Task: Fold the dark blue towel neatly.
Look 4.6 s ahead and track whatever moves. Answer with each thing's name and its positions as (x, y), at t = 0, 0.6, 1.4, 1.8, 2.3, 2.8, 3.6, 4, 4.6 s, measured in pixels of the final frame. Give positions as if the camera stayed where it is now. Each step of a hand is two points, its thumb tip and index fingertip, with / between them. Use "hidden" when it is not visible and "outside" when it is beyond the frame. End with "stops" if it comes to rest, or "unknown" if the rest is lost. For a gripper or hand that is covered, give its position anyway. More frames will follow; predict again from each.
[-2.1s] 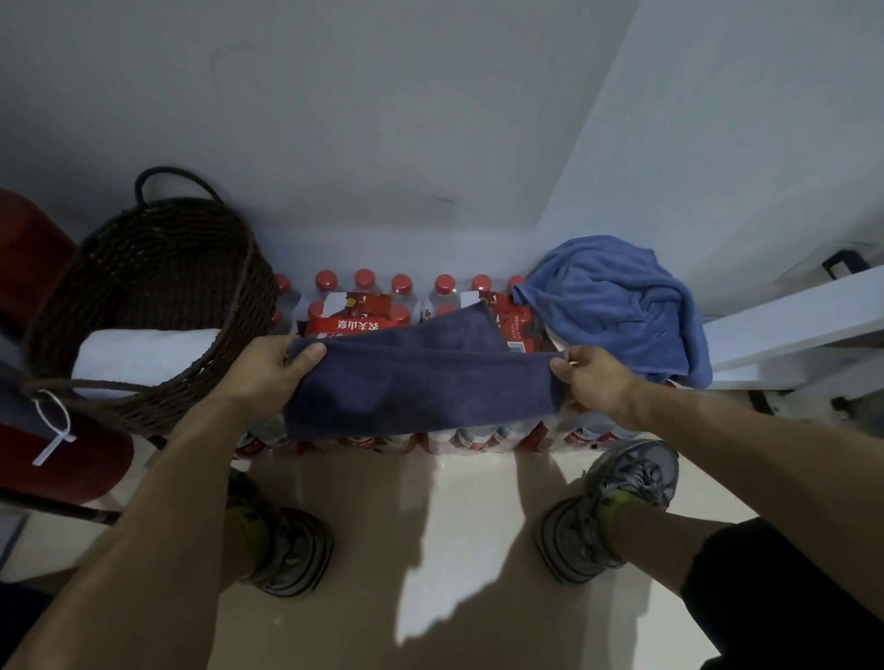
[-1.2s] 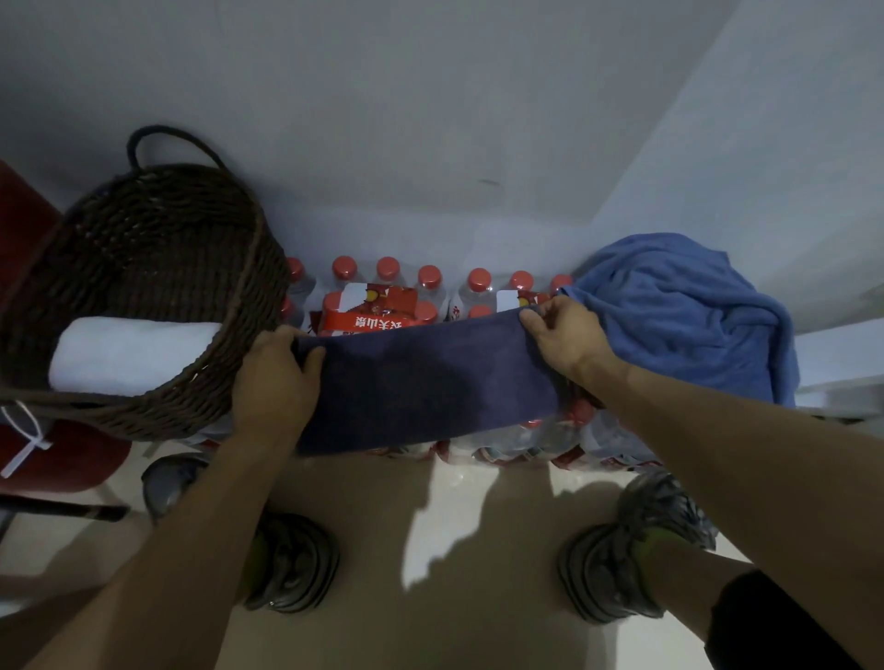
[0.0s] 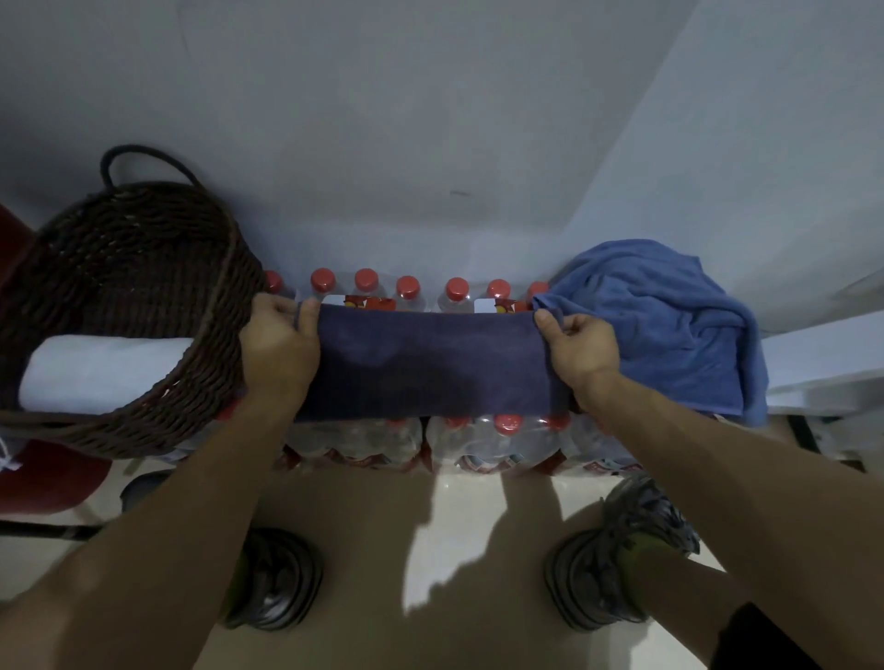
dark blue towel: (435, 363) (440, 368) (454, 374) (440, 374) (380, 401) (389, 405) (501, 404) (513, 380) (508, 377)
left hand: (304, 300)/(292, 311) (381, 373)/(365, 323) (408, 373)/(390, 325) (367, 344)/(365, 321) (326, 366)/(334, 369) (361, 391)/(341, 382) (457, 345)/(454, 328) (479, 344)/(444, 301) (496, 454)/(492, 389)
right hand: (540, 309)/(548, 348) (544, 345)/(561, 346) (564, 334)/(580, 343) (485, 303)/(516, 315) (335, 347)/(345, 352) (371, 367)/(347, 355) (530, 336)/(542, 359) (568, 305)/(569, 319) (528, 416)/(515, 375)

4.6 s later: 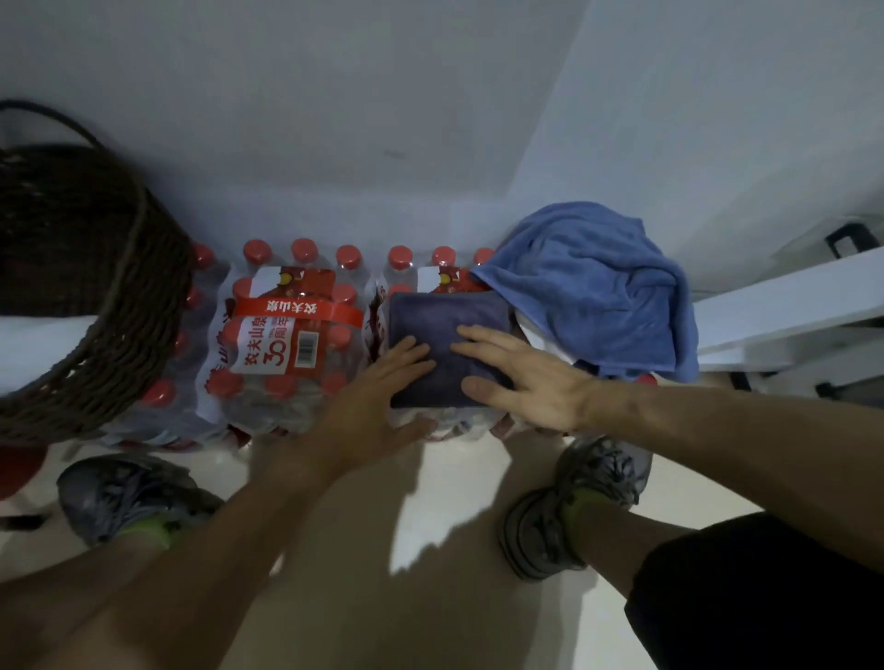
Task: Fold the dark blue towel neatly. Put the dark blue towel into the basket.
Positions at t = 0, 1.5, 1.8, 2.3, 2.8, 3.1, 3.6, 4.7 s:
dark blue towel: (446, 345) (448, 364) (443, 367) (449, 352) (430, 326) (338, 322) (112, 230) (157, 298)
left hand: (435, 422)/(432, 358) (404, 346)/(393, 337) (407, 356)/(391, 348) (443, 327)/(427, 333) (456, 312)/(461, 277) (265, 279)/(292, 260) outside (22, 286)/(14, 262)
right hand: (463, 383)/(455, 343) (478, 329)/(480, 326) (476, 335)/(483, 332) (507, 343)/(502, 347) (400, 363)/(418, 291) (313, 331)/(351, 328) (52, 206)/(54, 188) (64, 301)/(57, 258)

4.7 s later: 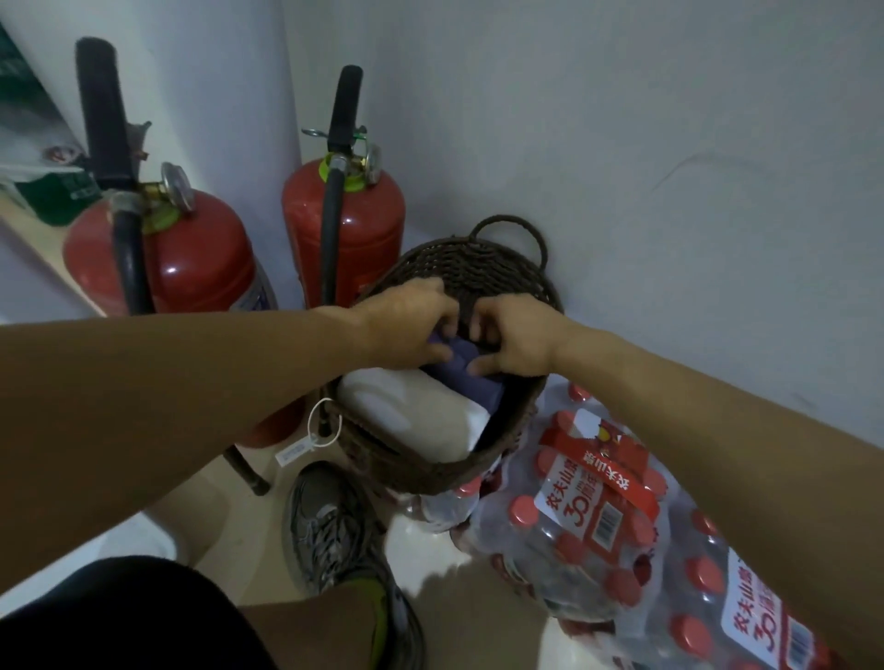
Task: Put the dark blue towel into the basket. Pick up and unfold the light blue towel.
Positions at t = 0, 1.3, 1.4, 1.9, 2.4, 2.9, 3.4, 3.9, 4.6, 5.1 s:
dark blue towel: (463, 370) (500, 400) stops
light blue towel: hidden outside outside outside outside outside outside (877, 633) outside outside
left hand: (451, 352)/(452, 328) outside outside outside outside outside outside outside outside outside
right hand: (463, 375)/(471, 336) outside outside outside outside outside outside outside outside outside

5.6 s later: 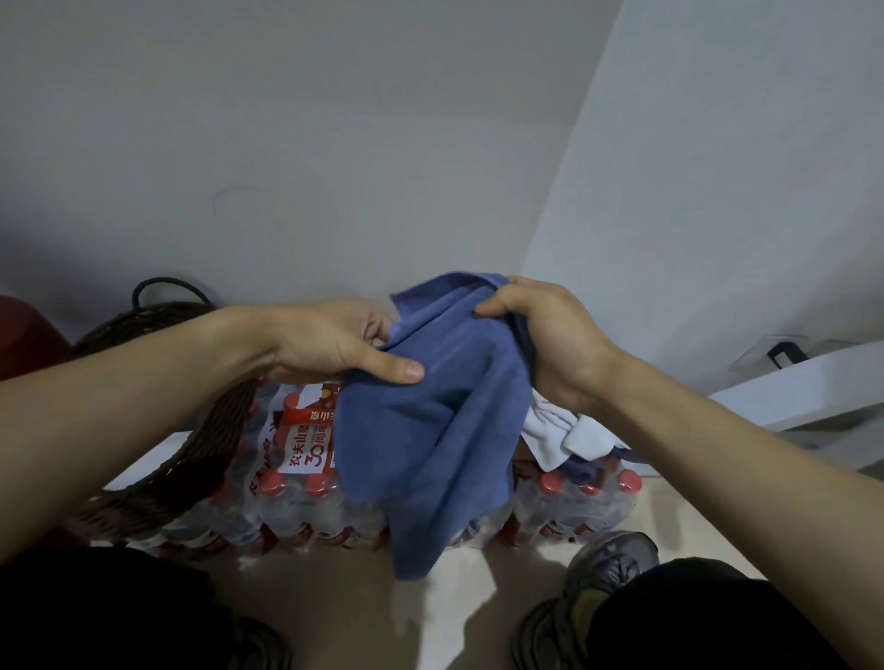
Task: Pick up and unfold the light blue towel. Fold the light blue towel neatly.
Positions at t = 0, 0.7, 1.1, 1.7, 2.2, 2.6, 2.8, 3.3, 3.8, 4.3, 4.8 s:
light blue towel: (435, 414) (399, 430) (423, 418) (389, 439) (364, 442) (371, 448) (370, 444) (368, 449) (370, 454) (368, 464) (366, 461)
left hand: (418, 379)/(423, 387) (444, 316)/(453, 323) (409, 403)/(396, 395) (335, 402)/(327, 415) (306, 400)/(273, 406) (312, 362)/(303, 368) (301, 346)/(299, 359) (308, 373)/(282, 355) (302, 404)/(285, 420) (276, 530)/(245, 520) (282, 513)/(273, 523)
right hand: (475, 315)/(466, 305) (428, 369)/(438, 286) (461, 303)/(462, 309) (479, 381)/(457, 368) (476, 386)/(468, 361) (462, 373)/(452, 364) (452, 371)/(457, 377) (460, 360)/(467, 366) (443, 387)/(447, 387) (439, 541)/(455, 540) (444, 510)/(448, 531)

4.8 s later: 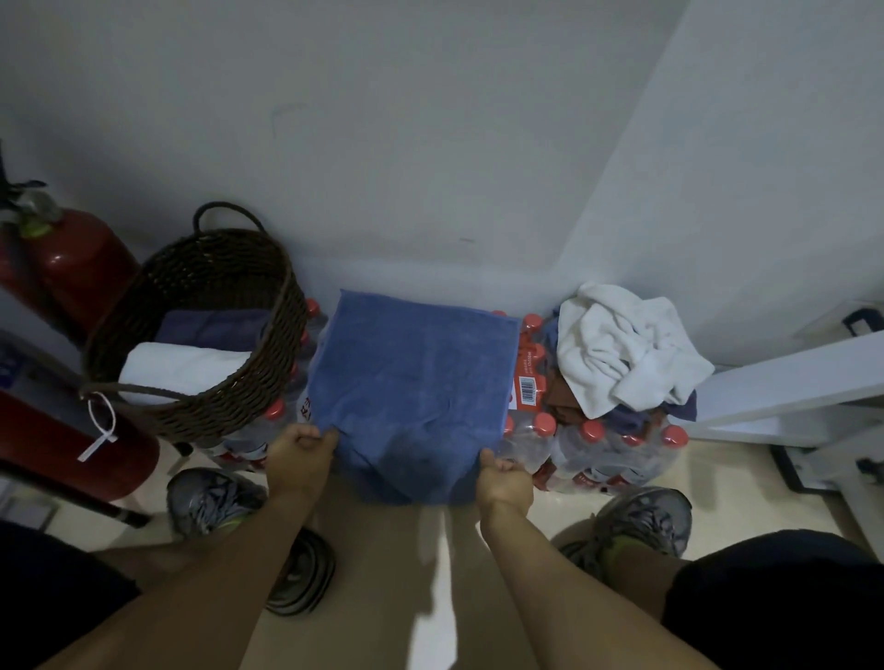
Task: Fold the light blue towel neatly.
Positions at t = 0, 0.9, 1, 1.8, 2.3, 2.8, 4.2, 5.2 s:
light blue towel: (412, 395) (421, 403) (421, 391) (418, 383) (419, 383) (423, 412) (423, 379) (406, 355)
left hand: (333, 435)/(325, 443) (340, 345)/(319, 342) (351, 346)/(328, 324) (330, 458)/(321, 470) (325, 442)/(321, 457) (373, 355)/(373, 365) (391, 305)/(364, 281) (291, 266)/(289, 294)
right hand: (485, 447)/(487, 467) (537, 367)/(528, 387) (527, 352)/(529, 362) (389, 411)/(392, 405) (393, 407)/(390, 405) (377, 395)/(386, 374) (412, 308)/(399, 319) (483, 347)/(494, 363)

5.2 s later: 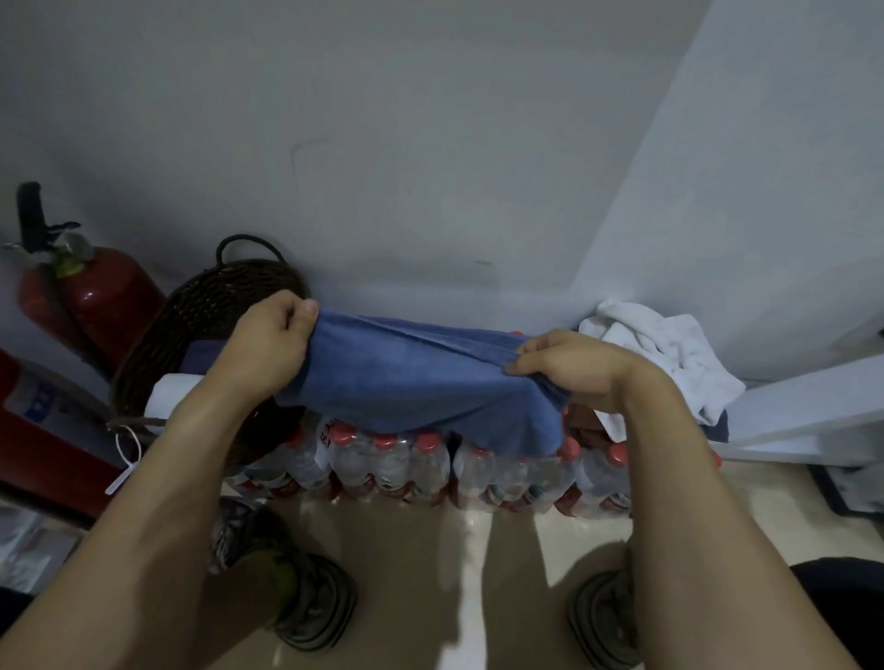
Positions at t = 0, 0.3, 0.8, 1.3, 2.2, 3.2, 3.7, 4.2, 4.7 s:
light blue towel: (425, 383) (432, 399) (439, 391) (437, 399) (438, 398) (447, 395) (436, 401) (438, 396) (440, 395)
left hand: (311, 298)/(309, 325) (339, 320)/(335, 341) (367, 305)/(362, 318) (372, 325)/(367, 325) (378, 325)/(376, 316) (403, 305)/(392, 309) (367, 367)/(356, 384) (357, 400)/(352, 390) (365, 405)/(348, 423)
right hand: (504, 373)/(516, 389) (528, 389)/(512, 390) (532, 323)/(546, 360) (515, 343)/(536, 355) (515, 353)/(522, 345) (397, 310)/(402, 307) (388, 313)/(393, 319) stops

